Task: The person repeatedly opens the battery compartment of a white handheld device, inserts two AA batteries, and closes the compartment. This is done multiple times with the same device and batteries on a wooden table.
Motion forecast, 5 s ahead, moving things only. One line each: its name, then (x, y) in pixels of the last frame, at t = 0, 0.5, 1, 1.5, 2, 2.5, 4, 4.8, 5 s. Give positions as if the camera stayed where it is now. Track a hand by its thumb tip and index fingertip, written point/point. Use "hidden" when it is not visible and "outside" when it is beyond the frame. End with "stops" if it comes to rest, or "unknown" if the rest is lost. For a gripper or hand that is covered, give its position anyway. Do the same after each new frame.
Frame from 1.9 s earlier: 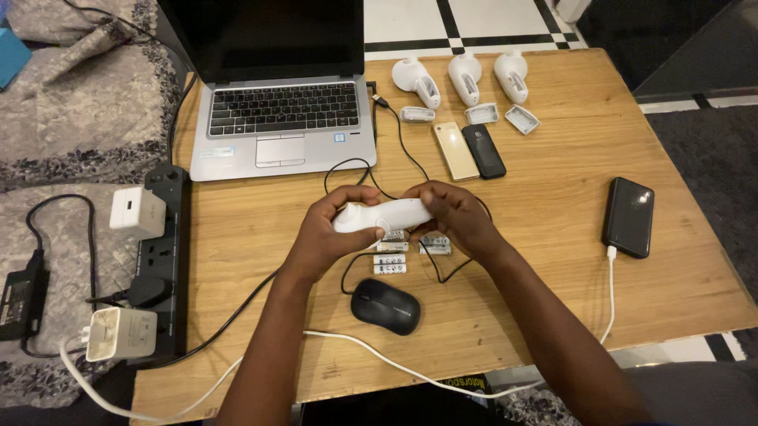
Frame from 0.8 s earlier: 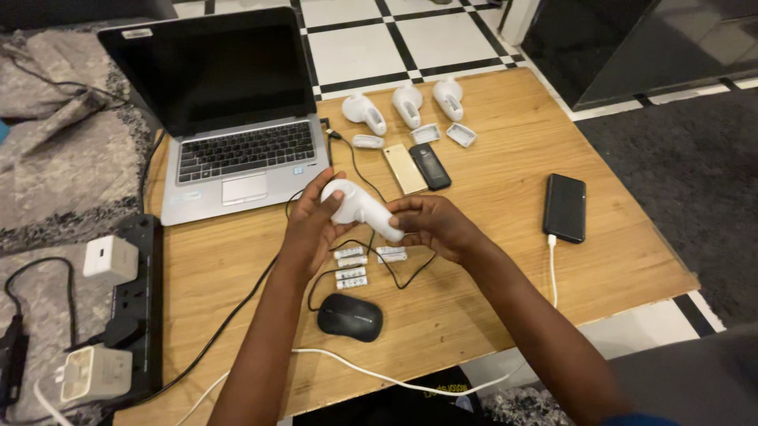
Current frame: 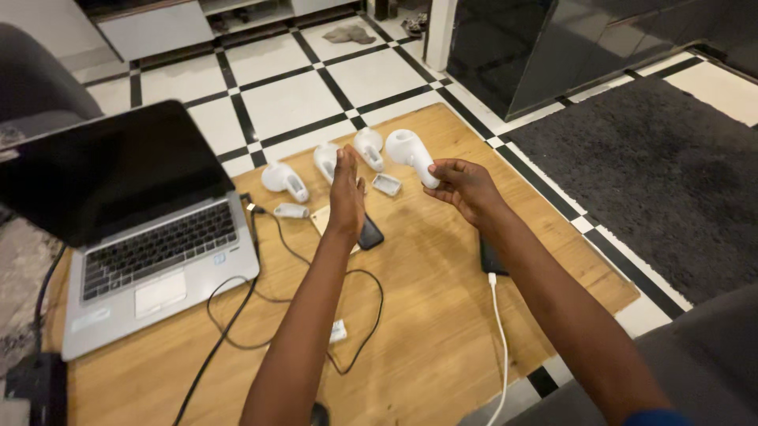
white handheld device: (412, 155) (415, 142) stops
white handheld device: (370, 147) (370, 147) (370, 147) (370, 147) (371, 145) (367, 141) (212, 338) stops
left hand: (338, 156)/(347, 147) (344, 137)/(354, 134) (343, 141)/(351, 139) (336, 144)/(337, 141) (316, 148)/(337, 147) (303, 156)/(323, 151) (114, 384)/(165, 341) (98, 381)/(137, 342) (102, 373)/(141, 329)
right hand: (435, 166)/(431, 167) (425, 150)/(429, 149) (419, 151)/(429, 147) (428, 149)/(444, 142) (370, 160)/(390, 151) (369, 159)/(376, 158) (238, 355)/(233, 327) (243, 353)/(234, 325) (249, 347)/(244, 317)

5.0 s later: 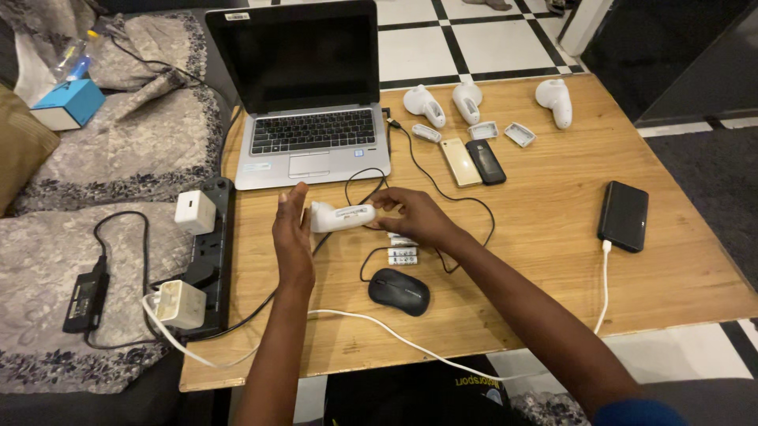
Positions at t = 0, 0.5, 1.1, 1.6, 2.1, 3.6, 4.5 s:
white battery holder cover: (519, 134) (519, 134) (519, 134) (524, 136) (454, 149) (397, 207) (397, 208)
white AA battery: (445, 240) (445, 240) (445, 240) (445, 240) (445, 240) (432, 237) (437, 209)
left hand: (278, 200)/(298, 184) (395, 150)/(416, 140) (460, 121)/(475, 123) (449, 123)/(466, 126) (411, 159)/(419, 154) (378, 206)/(392, 192) (378, 207)/(392, 193)
right hand: (375, 227)/(374, 204) (466, 171)/(473, 153) (522, 152)/(542, 127) (521, 149)/(537, 132) (462, 165)/(466, 139) (433, 238)/(428, 227) (435, 217)/(425, 203)

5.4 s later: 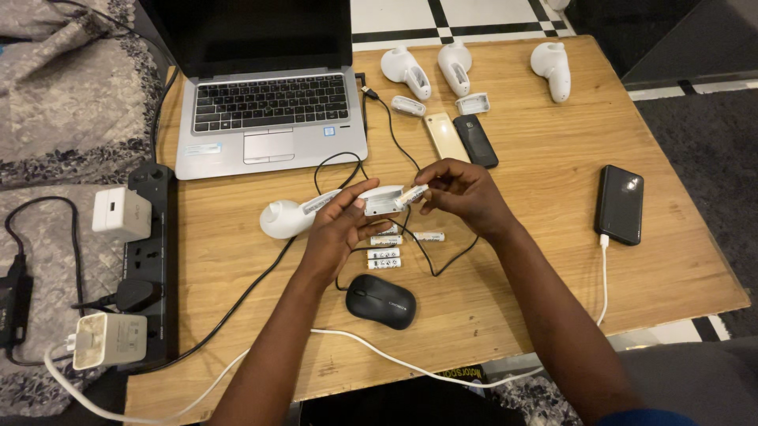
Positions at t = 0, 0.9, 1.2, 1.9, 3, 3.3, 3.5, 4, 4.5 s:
white AA battery: (412, 195) (386, 198) (384, 199) (380, 203) (384, 204) stops
left hand: (361, 199)/(377, 182) (359, 197)/(378, 184) (378, 213)/(377, 185) (379, 211)/(379, 189) (382, 211)/(383, 188) (384, 211)/(385, 190) (383, 211)/(382, 187) (386, 218)/(385, 189) (385, 220)/(386, 191)
right hand: (428, 193)/(421, 183) (406, 209)/(403, 198) (404, 210)/(402, 197) (404, 210)/(405, 202) (397, 208)/(404, 189) stops

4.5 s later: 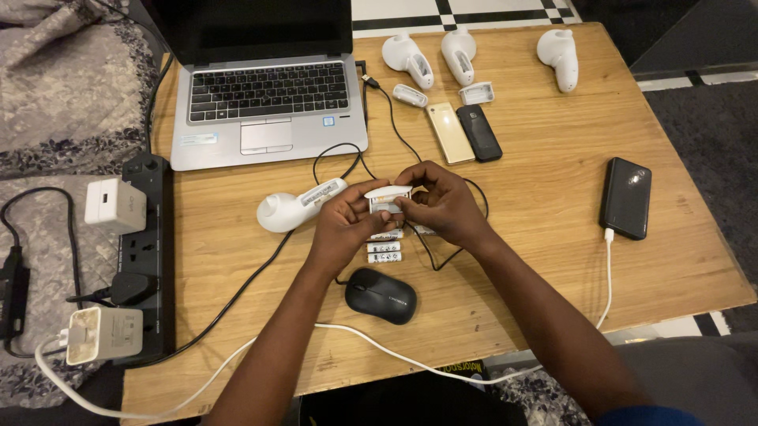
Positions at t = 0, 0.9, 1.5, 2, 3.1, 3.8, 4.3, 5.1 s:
white battery holder cover: (388, 199) (378, 190) (380, 190) (380, 180) (378, 188) (385, 190) (387, 194) (391, 196)
white AA battery: (388, 198) (378, 188) (378, 187) (376, 177) (373, 188) (381, 191) (385, 194) (388, 196)
white AA battery: (424, 230) (424, 230) (428, 227) (412, 192) (395, 194) (392, 191) (395, 195) (400, 196)
left hand: (386, 214)/(387, 184) (377, 205)/(375, 173) (361, 193)/(373, 172) (355, 190)/(369, 166) (379, 208)/(368, 166) (383, 209)/(370, 163) (384, 211)/(376, 164) (386, 215)/(382, 167)
right hand: (400, 203)/(402, 183) (432, 228)/(423, 216) (428, 242)/(419, 222) (413, 202)/(406, 185) (398, 217)/(401, 196) (397, 220)/(395, 195) (395, 225)/(393, 166) (399, 226)/(396, 176)

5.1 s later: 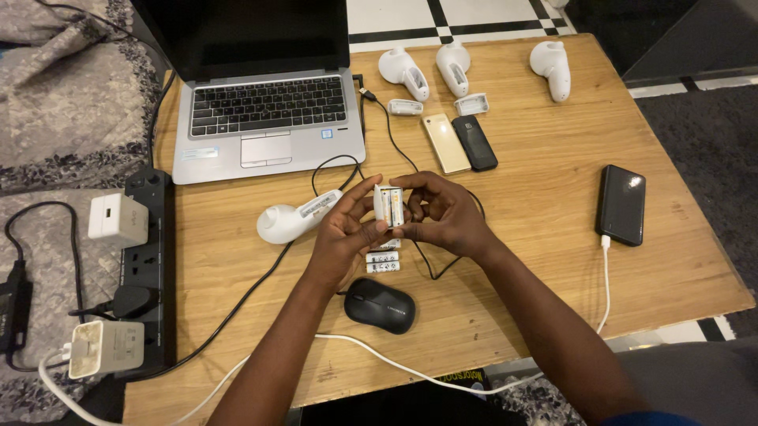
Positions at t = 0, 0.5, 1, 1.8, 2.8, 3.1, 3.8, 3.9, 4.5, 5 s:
white handheld device: (295, 218) (295, 218) (295, 218) (295, 218) (295, 218) (295, 218) (295, 218) (295, 218) (312, 217) (313, 215)
white battery holder cover: (388, 206) (390, 207) (394, 211) (394, 213) (397, 209) (396, 205) (399, 191) stops
white AA battery: (386, 206) (388, 207) (390, 211) (392, 213) (395, 209) (396, 210) (399, 191) stops
left hand: (384, 225)/(379, 178) (386, 226)/(380, 179) (387, 225)/(383, 181) (389, 227)/(387, 184) (383, 218)/(390, 195) (375, 209)/(382, 197) (291, 192)/(298, 174) (289, 190)/(293, 175) (321, 224)/(312, 194) (312, 229)/(307, 197)
right hand: (397, 235)/(393, 186) (397, 236)/(396, 190) (401, 225)/(390, 188) (400, 225)/(391, 192) (409, 204)/(404, 185) (409, 204)/(401, 185) (420, 186)/(408, 174) stops

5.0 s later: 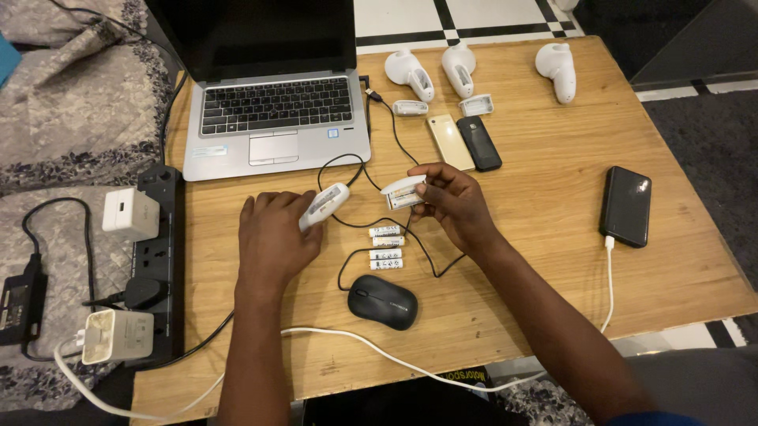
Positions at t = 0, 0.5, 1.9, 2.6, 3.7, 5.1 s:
white handheld device: (320, 208) (357, 213) (366, 208) (370, 202) (380, 193) (394, 219)
white battery holder cover: (405, 192) (407, 190) (420, 187) (416, 196) (396, 194) (388, 197)
left hand: (317, 225)/(312, 194) (352, 231)/(364, 198) (375, 229)/(338, 171) (363, 220)/(337, 167) (379, 226)/(369, 173) (388, 220)/(389, 202)
right hand: (422, 187)/(413, 174) (422, 185)/(412, 173) (440, 181)/(424, 170) (434, 191)/(415, 181) (402, 206)/(412, 187) (402, 204)/(404, 181)

